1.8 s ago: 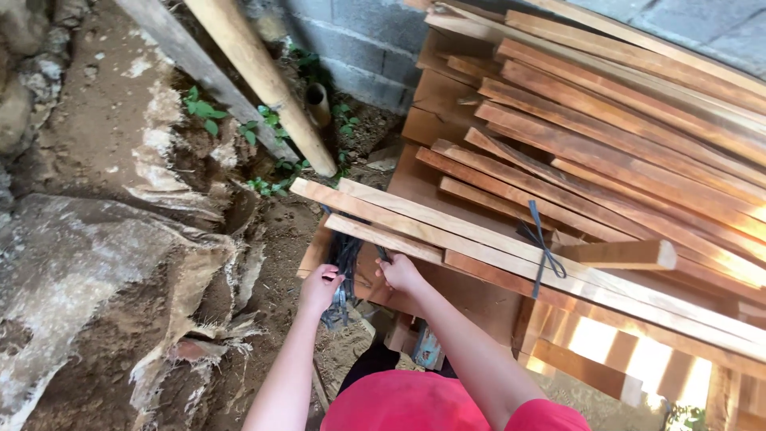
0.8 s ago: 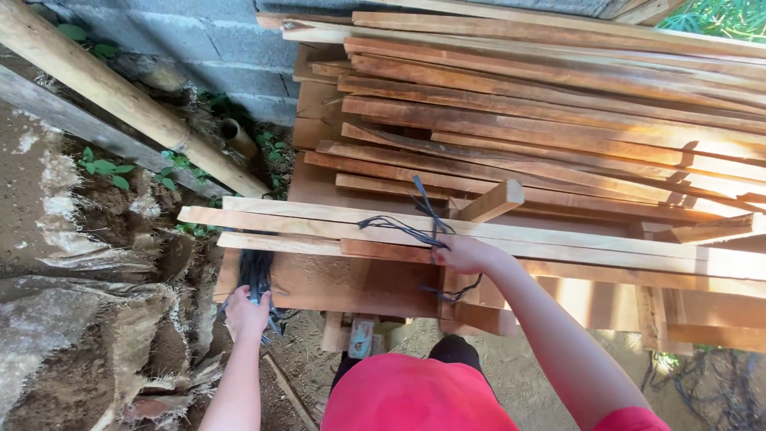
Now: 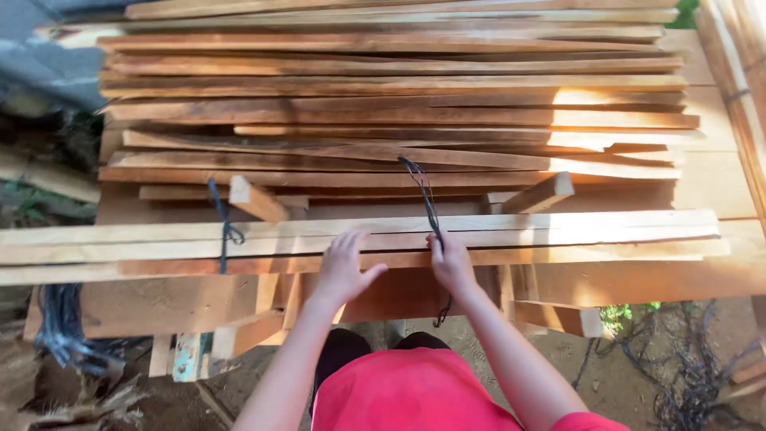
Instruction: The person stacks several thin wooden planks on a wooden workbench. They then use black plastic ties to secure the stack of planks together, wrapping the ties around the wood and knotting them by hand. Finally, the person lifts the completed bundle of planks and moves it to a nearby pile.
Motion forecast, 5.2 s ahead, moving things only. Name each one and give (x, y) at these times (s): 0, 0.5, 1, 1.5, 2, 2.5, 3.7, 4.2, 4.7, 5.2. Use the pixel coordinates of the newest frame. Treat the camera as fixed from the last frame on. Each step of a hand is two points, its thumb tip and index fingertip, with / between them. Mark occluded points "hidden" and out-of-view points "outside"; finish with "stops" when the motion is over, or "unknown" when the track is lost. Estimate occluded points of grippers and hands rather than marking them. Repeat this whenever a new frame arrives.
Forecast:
black plastic tie: (436, 233) (433, 211) (429, 212) (432, 213) (433, 215) (429, 242) (426, 211) (427, 205) (449, 197) (445, 225)
left hand: (385, 270)/(369, 233) (412, 275)/(409, 218) (414, 276)/(411, 220) (411, 275)/(411, 221) (411, 277)/(409, 222) (417, 272)/(410, 219) (439, 213)/(433, 227) (446, 217)/(434, 226) (451, 207)/(442, 217) (441, 227)/(446, 214)
right hand: (433, 241)/(426, 240) (438, 229)/(435, 212) (438, 230)/(434, 212) (441, 230)/(437, 210) (439, 231)/(436, 214) (442, 261)/(441, 266) (427, 276)/(419, 274) (434, 278)/(428, 270) (448, 283)/(449, 290) (448, 268)/(447, 290)

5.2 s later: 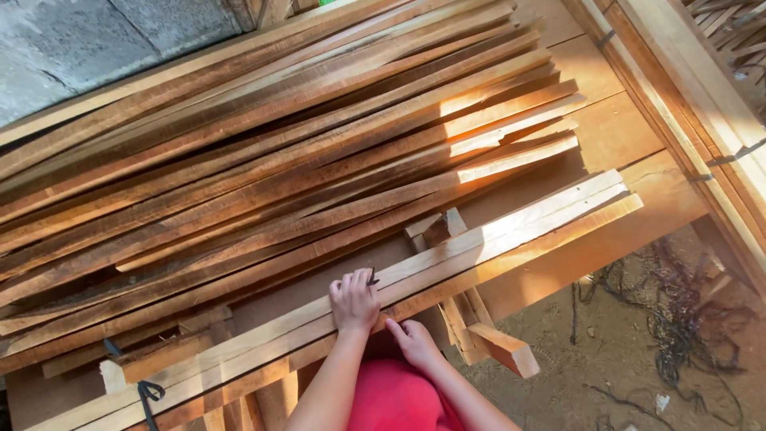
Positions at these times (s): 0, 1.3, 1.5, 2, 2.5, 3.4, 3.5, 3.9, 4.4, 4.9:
black plastic tie: (373, 280) (380, 297) (387, 290) (382, 296) (372, 272) (368, 255) (367, 248) (371, 249) (372, 249) (365, 257)
left hand: (369, 286)/(369, 270) (375, 283)/(366, 267) (373, 280)/(370, 265) (378, 284)/(378, 271) (368, 267)/(375, 275) (364, 247)/(370, 241) (366, 247)/(374, 243) (333, 244)/(313, 244) (367, 247)/(356, 270) (357, 252)/(364, 262)
right hand: (391, 323)/(398, 344) (415, 329)/(419, 348) (383, 252)/(383, 271) (357, 252)/(364, 266) (373, 292)/(371, 271) (364, 269)/(361, 269) (364, 268)/(363, 271) (364, 257)/(366, 265) (371, 252)/(371, 264) (364, 256)/(365, 266)

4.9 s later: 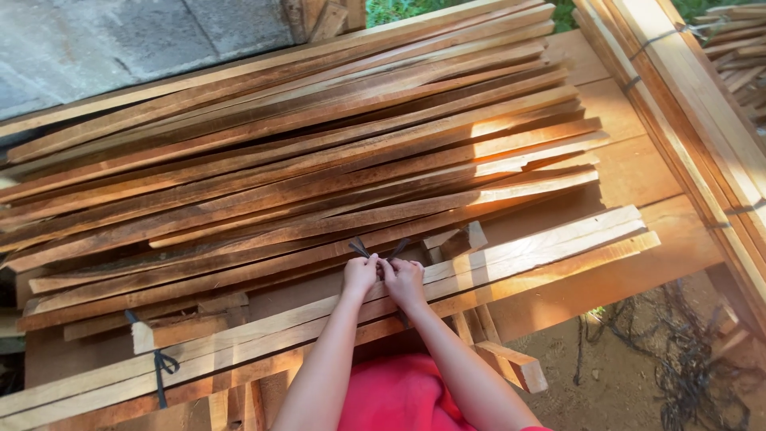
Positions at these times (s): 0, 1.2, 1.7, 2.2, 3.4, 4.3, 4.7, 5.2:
black plastic tie: (382, 263) (381, 265) (381, 267) (387, 276) (384, 279) (383, 276) (384, 282) (384, 282)
left hand: (375, 257)/(380, 268) (382, 272)/(382, 270) (386, 270)/(384, 270) (384, 264)/(382, 267) (376, 258)/(381, 268) (381, 258)/(388, 268) (384, 272)/(385, 282) (383, 273)/(379, 280)
right hand: (381, 261)/(381, 271) (390, 273)/(384, 255) (392, 272)/(391, 272) (389, 280)/(388, 274) (391, 288)/(392, 299) (385, 294)/(389, 298) stops

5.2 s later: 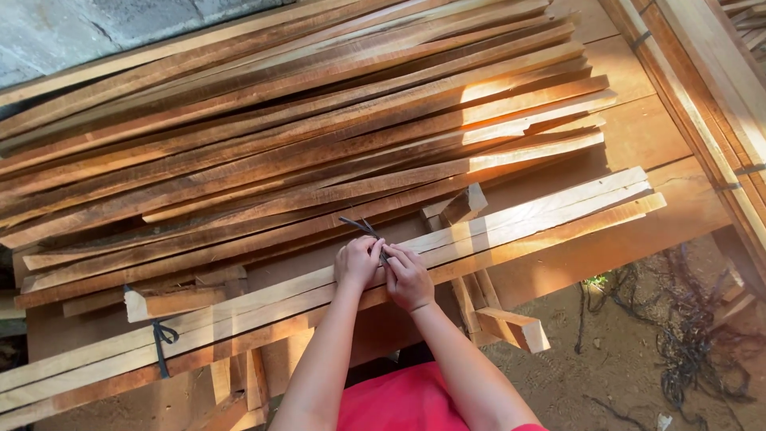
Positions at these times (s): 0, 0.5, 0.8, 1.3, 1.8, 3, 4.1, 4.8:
left hand: (380, 242)/(377, 250) (381, 242)/(381, 249) (381, 240)/(382, 248) (381, 238)/(382, 250) (380, 239)/(383, 249) (392, 227)/(398, 239) (389, 240)/(394, 238) (384, 228)/(392, 235)
right hand: (385, 261)/(387, 265) (386, 262)/(389, 265) (385, 261)/(387, 264) (385, 260)/(387, 264) (383, 259)/(386, 262) (395, 241)/(389, 255) (385, 267)/(387, 270) (389, 263)/(390, 266)

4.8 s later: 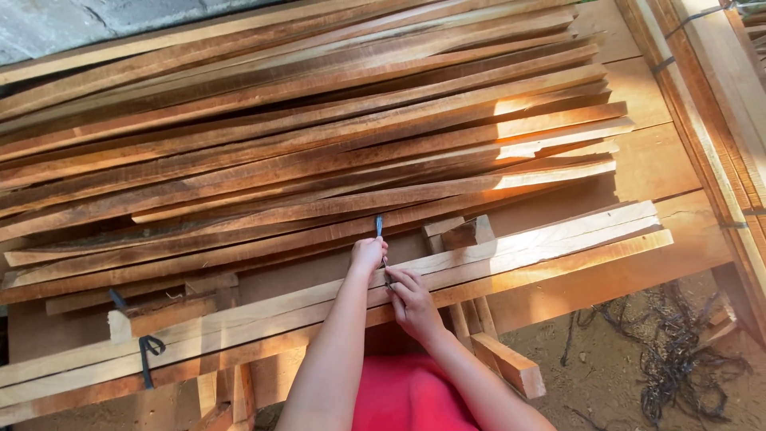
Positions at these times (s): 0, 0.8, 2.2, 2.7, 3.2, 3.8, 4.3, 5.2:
left hand: (382, 240)/(390, 249) (381, 235)/(389, 246) (362, 236)/(371, 244) (381, 270)/(391, 260) (387, 268)/(387, 260) stops
right hand: (387, 289)/(387, 292) (385, 290)/(386, 291) (376, 259)/(381, 266) (384, 260)/(386, 266) (387, 260)/(387, 268) (384, 267)/(391, 264) (391, 267)/(383, 262) (393, 270)/(393, 276)

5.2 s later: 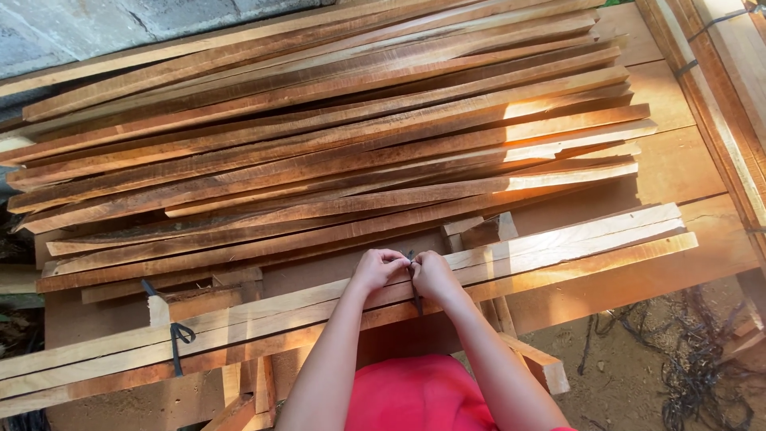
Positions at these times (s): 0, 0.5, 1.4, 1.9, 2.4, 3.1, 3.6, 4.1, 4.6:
left hand: (404, 264)/(406, 262) (404, 263)/(405, 260) (401, 257)/(404, 260) (396, 250)/(397, 253) (414, 260)/(409, 260) (405, 253)/(407, 257) (348, 277)/(334, 262) (333, 288)/(331, 283) (332, 293)/(330, 282)
right hand: (413, 267)/(413, 273) (413, 266)/(420, 253) (408, 267)/(402, 263) (411, 283)/(405, 281) (401, 275)/(414, 278) (410, 283)/(413, 289) (397, 246)/(405, 256) (348, 281)/(366, 278) (343, 300)/(363, 286)

